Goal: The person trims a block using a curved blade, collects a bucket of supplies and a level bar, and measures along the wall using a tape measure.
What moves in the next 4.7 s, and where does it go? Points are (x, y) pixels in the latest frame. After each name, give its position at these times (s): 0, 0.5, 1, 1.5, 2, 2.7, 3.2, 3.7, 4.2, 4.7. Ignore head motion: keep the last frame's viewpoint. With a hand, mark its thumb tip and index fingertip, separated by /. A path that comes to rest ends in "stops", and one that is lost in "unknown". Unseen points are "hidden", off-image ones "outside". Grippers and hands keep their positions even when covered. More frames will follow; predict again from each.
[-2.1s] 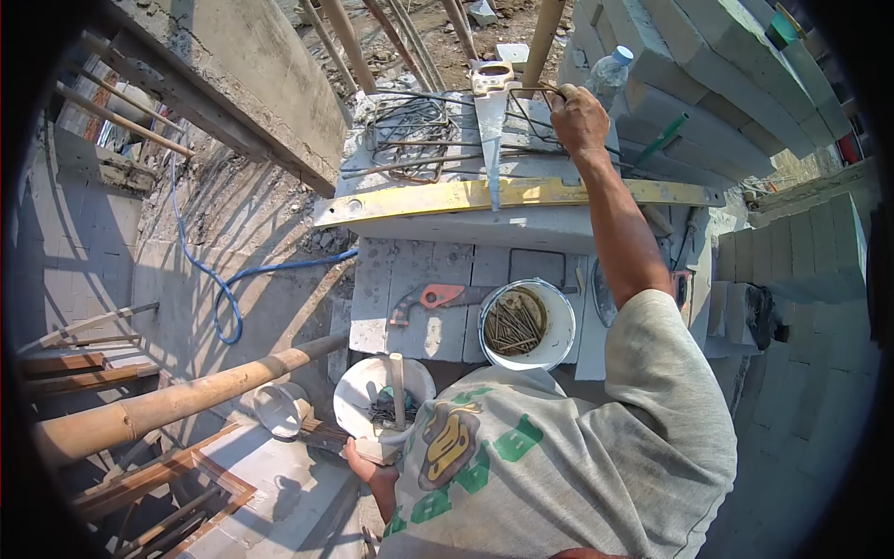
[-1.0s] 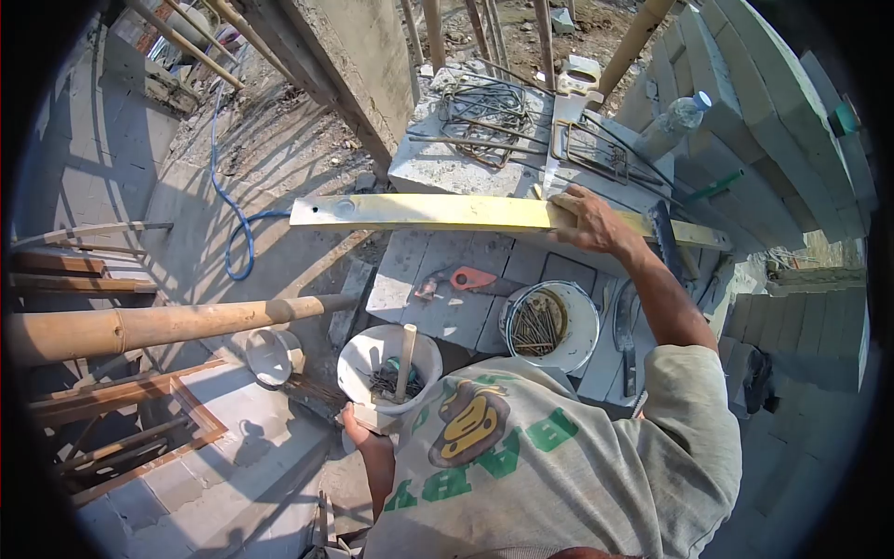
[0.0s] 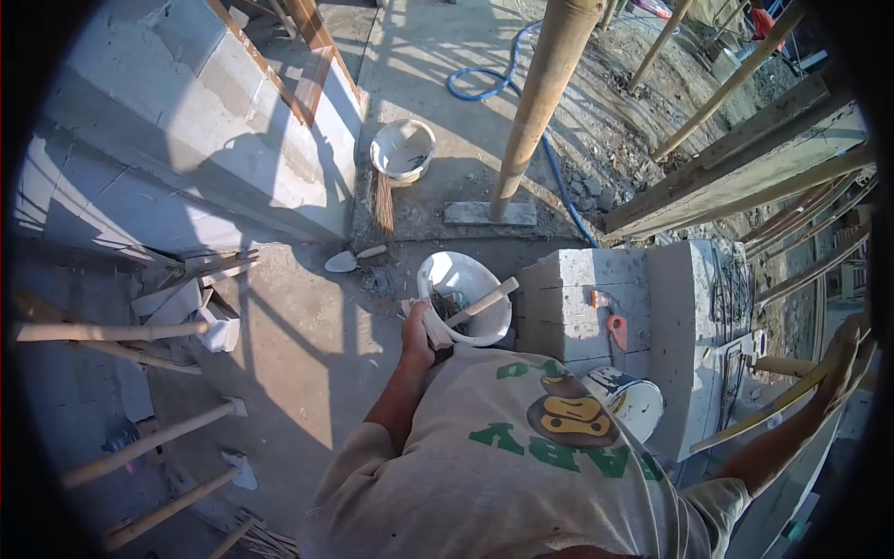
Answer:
yellow spirit level: (817, 375) (689, 24) outside (467, 24) outside outside outside outside outside (209, 9)
white plastic bucket of supplies: (464, 299) (385, 292) (354, 226) (375, 115) (368, 71) (375, 18) outside outside outside (202, 31)
small wooden pieces: (432, 326) (365, 318) (333, 256) (340, 137) (334, 84) (357, 25) outside outside outside (203, 32)
wooden-handled hammer: (481, 303) (402, 291) (370, 221) (392, 114) (381, 71) (389, 15) outside outside outside (204, 28)
left hand: (424, 300)/(432, 302) (352, 294)/(364, 295) (315, 233)/(326, 231) (330, 117)/(341, 120) (333, 69)/(343, 73) (352, 18)/(359, 20) outside outside outside/(256, 2) (194, 37)/(197, 39)
right hand: (846, 327)/(854, 308) (625, 18)/outside outside (439, 42)/(473, 47) outside outside outside outside outside (216, 9)/(215, 10)

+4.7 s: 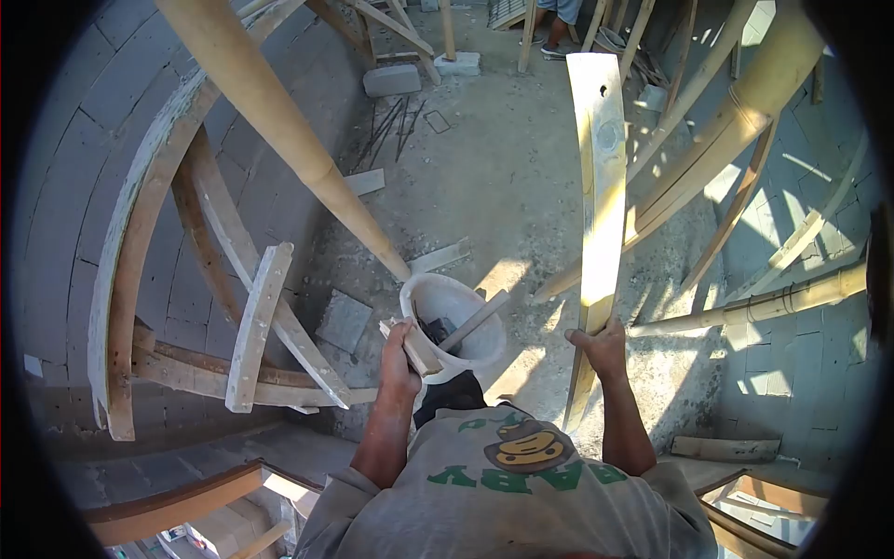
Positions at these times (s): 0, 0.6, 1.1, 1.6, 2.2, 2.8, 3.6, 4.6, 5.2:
yellow spirit level: (598, 286) (592, 148) (572, 55) (555, 4) outside outside outside outside outside
white plastic bucket of supplies: (453, 323) (461, 100) (471, 13) outside outside outside outside (292, 3) (283, 4)
small wooden pieces: (415, 348) (438, 107) (454, 16) outside outside outside outside (285, 6) (274, 8)
teal tape measure: hidden hidden hidden hidden hidden hidden outside (295, 3) (283, 4)
wooden-handled hammer: (472, 321) (476, 100) (481, 13) outside outside outside outside (295, 1) (286, 3)
left hand: (405, 319)/(413, 319) (435, 90)/(439, 96) (452, 7)/(455, 13) outside outside outside outside (281, 5)/(282, 7) (273, 6)/(274, 8)
right hand: (572, 330)/(592, 306) (534, 109)/(551, 111) (528, 15)/(541, 17) outside outside outside outside outside outside

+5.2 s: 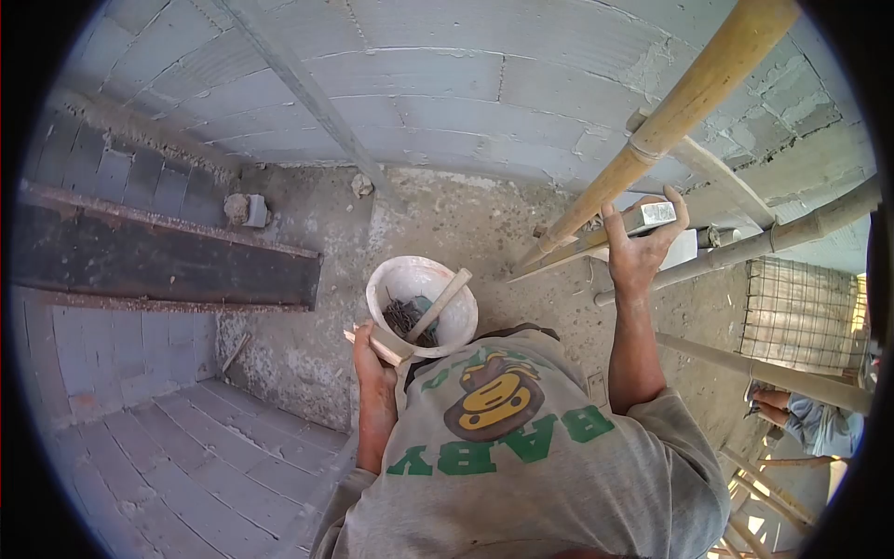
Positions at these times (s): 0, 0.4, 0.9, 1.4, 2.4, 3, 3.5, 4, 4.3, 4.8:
yellow spirit level: (587, 245) (531, 183) (525, 136) (529, 117) (380, 137) stops
white plastic bucket of supplies: (422, 306) (350, 248) (352, 247) (365, 194) (384, 203) (416, 249) (443, 271) (452, 275) stops
small wooden pieces: (381, 345) (315, 294) (312, 298) (325, 259) (335, 249) (281, 229) (356, 272) (394, 255) (431, 246) (431, 246)
teal tape measure: (423, 307) (348, 245) (354, 252) (366, 194) (390, 205) (428, 264) (451, 275) stops
wooden-handled hammer: (437, 306) (366, 254) (371, 255) (384, 203) (400, 213) (402, 243) (421, 266) (440, 291) (432, 301) (430, 282)
left hand: (366, 323)/(372, 321) (303, 260)/(312, 259) (299, 256)/(308, 258) (311, 210)/(322, 212) (322, 197)/(335, 202) (280, 205)/(285, 202) (375, 260)/(369, 254) (411, 243)/(402, 238) (390, 246)/(382, 242) (384, 262)/(381, 261)
right hand: (609, 208)/(662, 192) (535, 91)/(589, 87) (525, 34)/(564, 39) (539, 13)/(569, 23) (419, 238)/(420, 246) (422, 287)/(430, 293) (448, 299)/(453, 303) (461, 286)/(479, 281) (447, 284)/(460, 275) (446, 280)/(459, 278)

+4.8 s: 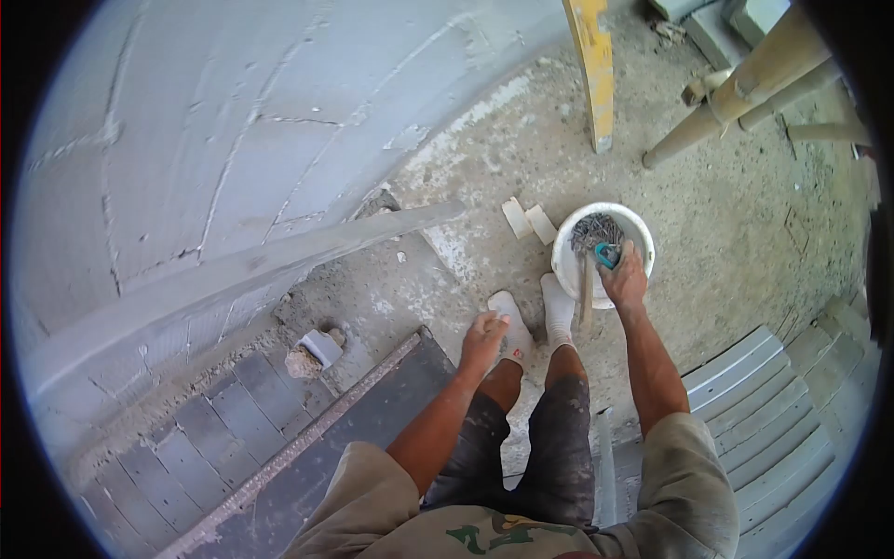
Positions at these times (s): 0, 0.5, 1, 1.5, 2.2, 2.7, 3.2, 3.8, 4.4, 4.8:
teal tape measure: (606, 254) (451, 375) (323, 372) (353, 262) (388, 209) (374, 215) (355, 223) (360, 206) (386, 207) (388, 201)
wooden-handled hammer: (585, 286) (460, 411) hidden hidden hidden hidden hidden hidden hidden hidden
left hand: (505, 320)/(497, 316) (422, 351)/(452, 350) (294, 364)/(326, 351) (330, 263)/(352, 252) (370, 210)/(385, 203) (360, 220)/(366, 214) (340, 234)/(347, 226) (315, 270)/(316, 268) (301, 286)/(304, 283) (309, 275)/(316, 270)
right hand: (604, 267)/(620, 251) (453, 410)/(460, 368) (442, 512)/(451, 509) (432, 160)/(446, 156) (383, 223)/(390, 204) (368, 228)/(373, 212) (349, 239)/(351, 218) (389, 206)/(373, 186) (419, 198)/(401, 180) (387, 213)/(384, 198)

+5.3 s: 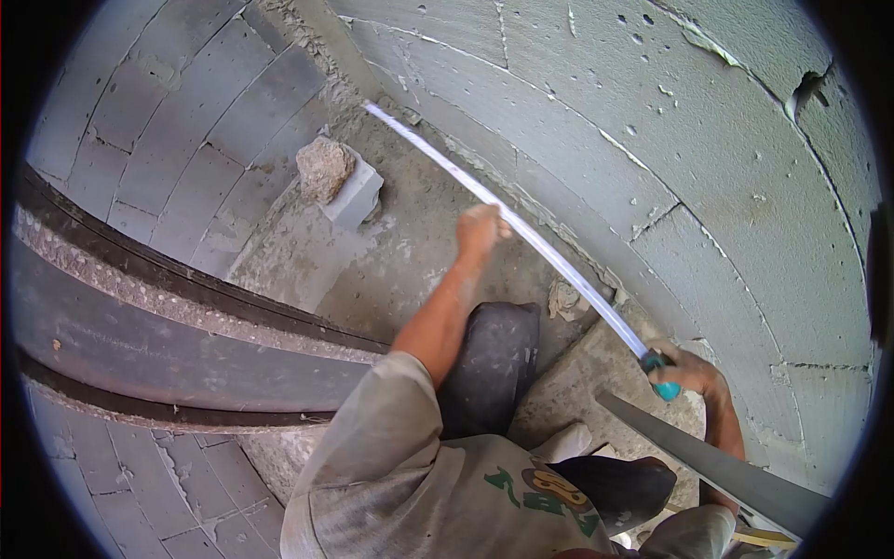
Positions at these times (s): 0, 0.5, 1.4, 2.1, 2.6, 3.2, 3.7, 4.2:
teal tape measure: (659, 375) (688, 424) (635, 401) (641, 400) (641, 407) (642, 409) (644, 410) (663, 418)
left hand: (495, 206)/(503, 213) (462, 194)/(469, 198) (479, 242)/(488, 245) (473, 236)/(480, 238) (468, 239)/(474, 245) (474, 244)/(478, 249) (481, 247)/(483, 252) (503, 239)/(506, 244)
right hand: (653, 381)/(647, 351) (685, 451)/(686, 431) (637, 419)/(631, 398) (638, 410)/(634, 386) (642, 422)/(638, 401) (659, 480)/(662, 459) (650, 453)/(653, 429) (656, 436)/(660, 413)

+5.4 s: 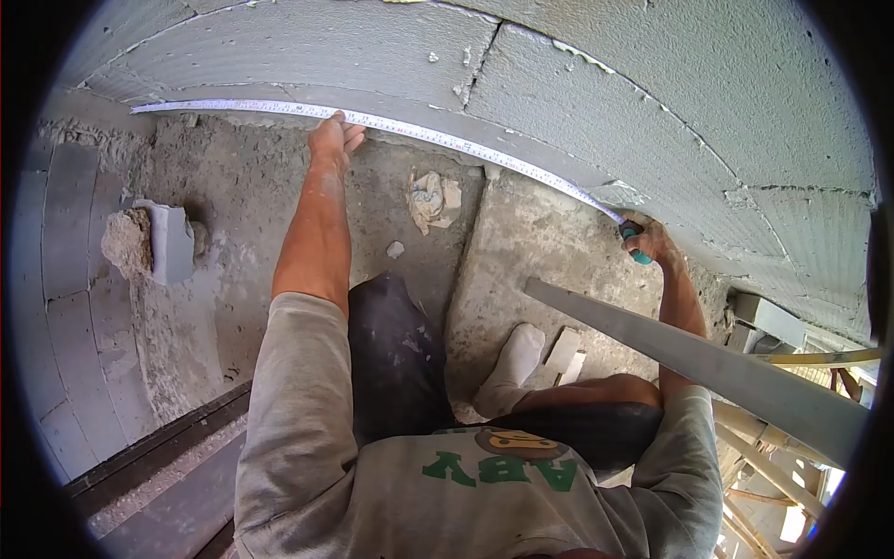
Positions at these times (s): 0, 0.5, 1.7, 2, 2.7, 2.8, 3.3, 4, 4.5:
teal tape measure: (634, 239) (632, 243) (607, 247) (590, 267) (567, 281) (563, 278) stops
left hand: (339, 113)/(347, 115) (337, 109)/(344, 115) (336, 132)/(343, 136) (327, 154)/(338, 156) (308, 196)/(320, 201) (307, 198)/(321, 204) (314, 199)/(322, 207) (445, 210)/(438, 209) (469, 219)/(466, 218)
right hand: (627, 249)/(623, 216) (628, 251)/(627, 216) (601, 253)/(596, 234) (588, 273)/(578, 245) (570, 288)/(557, 267) (566, 286)/(553, 270) stops

